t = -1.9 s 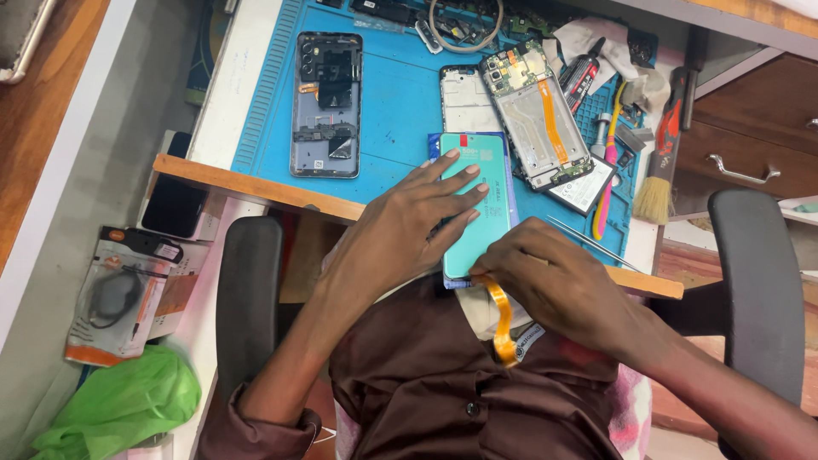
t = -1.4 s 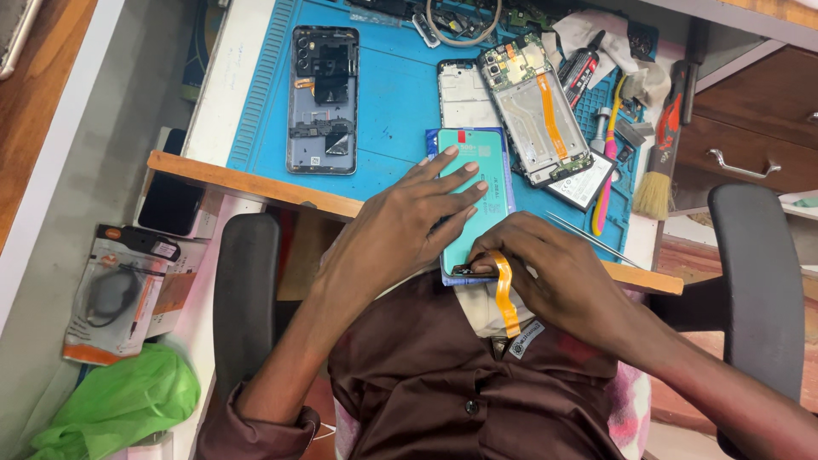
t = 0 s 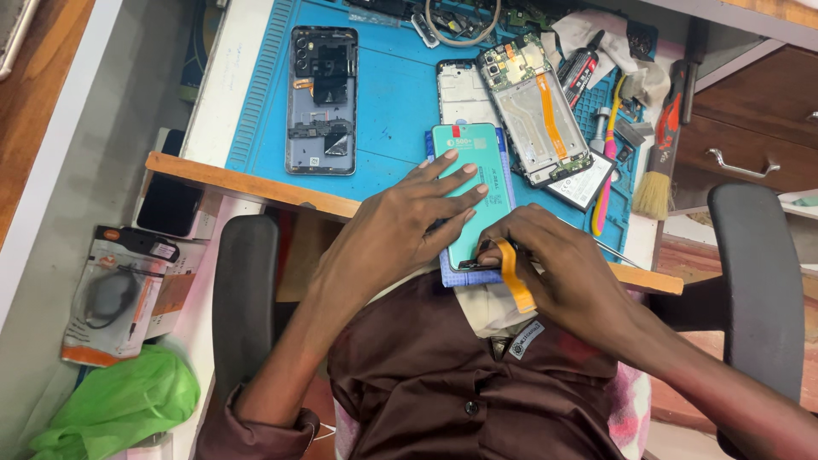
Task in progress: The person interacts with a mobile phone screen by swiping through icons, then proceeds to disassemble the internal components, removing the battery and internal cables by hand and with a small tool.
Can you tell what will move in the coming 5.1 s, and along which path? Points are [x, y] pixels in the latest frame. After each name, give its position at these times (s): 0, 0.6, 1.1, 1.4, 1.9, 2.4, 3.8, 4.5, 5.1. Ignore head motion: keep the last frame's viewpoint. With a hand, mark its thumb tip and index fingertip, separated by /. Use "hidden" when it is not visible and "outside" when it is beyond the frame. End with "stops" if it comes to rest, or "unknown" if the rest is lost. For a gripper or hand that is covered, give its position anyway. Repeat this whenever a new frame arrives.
left hand: [466, 222]/[483, 193] [467, 223]/[482, 197] [465, 222]/[480, 196] [466, 222]/[481, 196] [468, 221]/[480, 196] [467, 220]/[480, 194] [460, 274]/[463, 253] [458, 300]/[478, 269] [459, 301]/[469, 276]
right hand: [503, 264]/[487, 242] [489, 261]/[483, 240] [489, 259]/[484, 238] [490, 263]/[485, 238] [492, 259]/[487, 238] [499, 259]/[488, 237] [479, 255]/[489, 192] [499, 250]/[506, 169] [498, 270]/[515, 169]

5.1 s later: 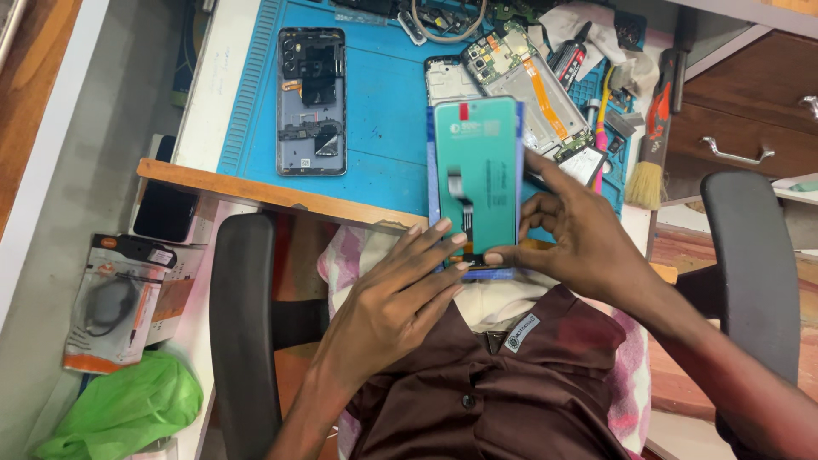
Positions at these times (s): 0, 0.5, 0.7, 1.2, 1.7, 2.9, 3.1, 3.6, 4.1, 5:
teal replacement phone screen with flex cable: [478, 181] [465, 182] [466, 195] [457, 198] [456, 196] [460, 197] [459, 205] [446, 228] [442, 226] [340, 164]
blue screen packaging sleeve: [476, 192] [487, 197] [481, 208] [477, 220] [478, 220] [479, 223] [476, 232] [467, 253] [462, 255] [355, 203]
left hand: [456, 293]/[465, 268] [444, 273]/[427, 233] [459, 283]/[402, 201] [469, 286]/[427, 204] [471, 285]/[440, 204] [474, 274]/[435, 201] [467, 264]/[440, 209] [439, 215]/[420, 175] [422, 202]/[417, 178] [312, 135]/[303, 120]
right hand: [493, 262]/[507, 160] [499, 258]/[484, 192] [503, 267]/[479, 205] [517, 264]/[480, 208] [510, 278]/[475, 215] [502, 282]/[473, 225] [502, 284]/[473, 235] [499, 304]/[464, 247] [495, 305]/[458, 255] [500, 266]/[460, 239]

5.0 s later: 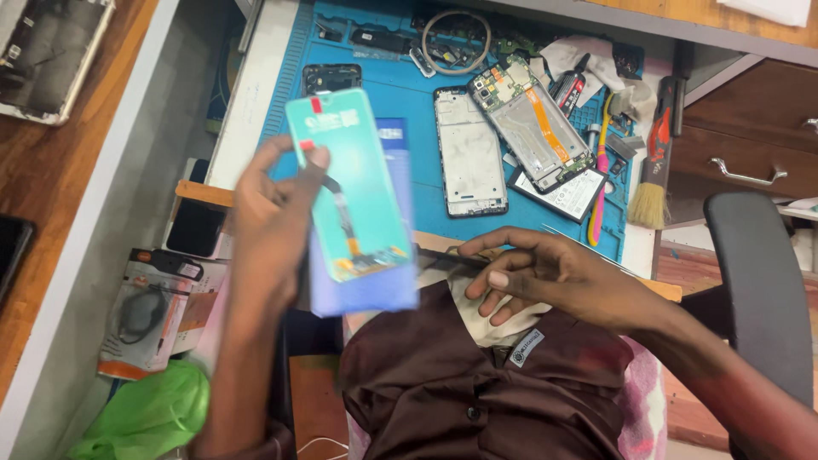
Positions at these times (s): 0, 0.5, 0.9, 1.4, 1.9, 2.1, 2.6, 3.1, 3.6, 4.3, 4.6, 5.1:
teal replacement phone screen with flex cable: [348, 184] [313, 91] [332, 97] [329, 108] stops
blue screen packaging sleeve: [362, 220] [323, 121] [337, 111] stops
open phone chassis with orange cable: [530, 125] [530, 125] [530, 125] [530, 125] [539, 132] [539, 135] [454, 208] [479, 242] [481, 242] [486, 244] [476, 230] [476, 229]
green phone motherboard: [502, 84] [502, 84] [502, 84] [502, 84] [504, 93] [498, 94] [437, 140] [484, 177] [486, 175] [489, 176] [473, 161] [473, 161]
left hand: [323, 158]/[315, 145] [294, 58]/[287, 56] [323, 79]/[302, 40] [319, 98]/[285, 52] [453, 124]/[439, 77] [480, 148]/[462, 101] [397, 143]/[493, 153] [458, 166]/[496, 124] [468, 178]/[498, 123] [475, 175]/[499, 123] [446, 158]/[478, 116] [439, 152]/[466, 113]
right hand: [499, 280]/[462, 254] [501, 279]/[469, 262] [499, 277]/[468, 263] [564, 183]/[577, 141] [536, 177]/[586, 90] [541, 176]/[592, 97] [506, 212]/[510, 179] [507, 212]/[530, 163] [510, 212]/[537, 143] [517, 211]/[529, 128] [508, 204]/[503, 174] [508, 212]/[509, 194]

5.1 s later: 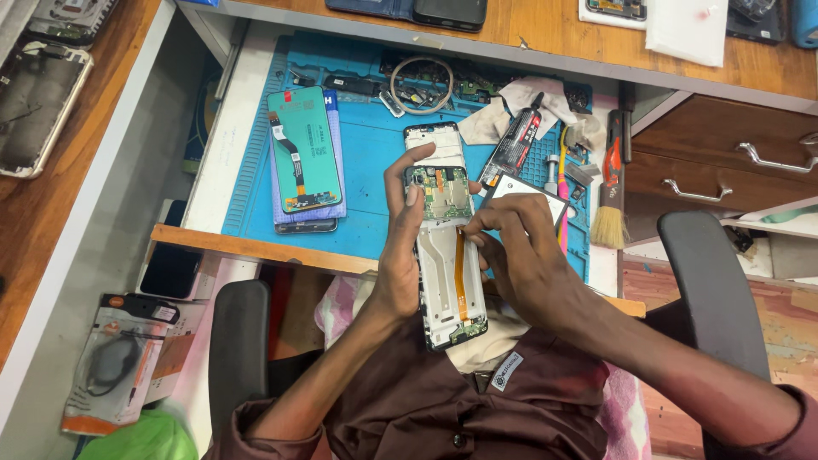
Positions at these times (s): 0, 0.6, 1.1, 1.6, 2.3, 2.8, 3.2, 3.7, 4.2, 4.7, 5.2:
open phone chassis with orange cable: [449, 257] [427, 225] [417, 218] [424, 223] [423, 227] [428, 233] [440, 241] [440, 243] [444, 245] [452, 249] [452, 252]
green phone motherboard: [441, 193] [410, 165] [401, 160] [412, 166] [413, 171] [417, 178] [431, 186] [434, 188] [440, 191] [449, 196] [448, 199]
thin metal tweezers: [551, 270] [551, 270] [521, 257] [526, 266] [532, 278] [520, 239] [530, 231] [516, 215] [493, 228] stops
left hand: [406, 188]/[431, 150] [422, 180]/[408, 134] [413, 170]/[404, 130] [448, 201]/[421, 134] [446, 212]/[428, 144] [460, 225]/[429, 140] [467, 232]/[446, 149] [473, 234]/[451, 151] [472, 238]/[453, 158] [477, 244]/[461, 162] [477, 242]/[461, 164]
right hand: [477, 239]/[476, 223] [503, 203]/[508, 179] [525, 262]/[523, 251] [527, 268]/[519, 252] [541, 280]/[520, 268] [509, 226]/[501, 206] [512, 203]/[510, 186] [507, 217]/[507, 200] [486, 234]/[485, 215] [484, 239]/[481, 223] [485, 237]/[482, 222]

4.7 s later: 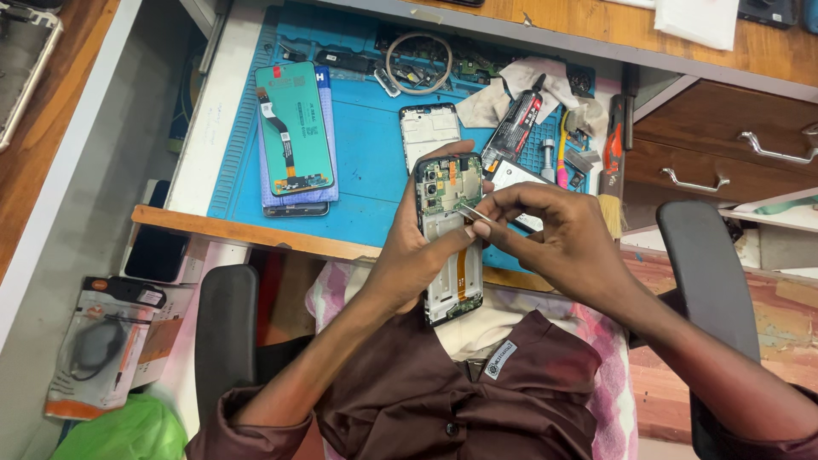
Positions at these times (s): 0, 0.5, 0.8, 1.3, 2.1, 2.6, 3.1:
green phone motherboard: [449, 184] [447, 187] [445, 186] [443, 182] [443, 181] [466, 196] [549, 165]
thin metal tweezers: [492, 222] [493, 221] [494, 223] [489, 219] [500, 225] [512, 247] [552, 225]
left hand: [476, 234]/[461, 148] [476, 232]/[462, 150] [475, 235]/[459, 151] [463, 232]/[458, 149] [462, 192]/[460, 150] [422, 178]/[485, 167] [393, 157]/[459, 153]
right hand: [483, 229]/[480, 213] [484, 227]/[481, 211] [485, 231]/[483, 211] [480, 226]/[479, 207] [476, 223]/[489, 206] [482, 230]/[484, 194] [543, 167]/[546, 159]

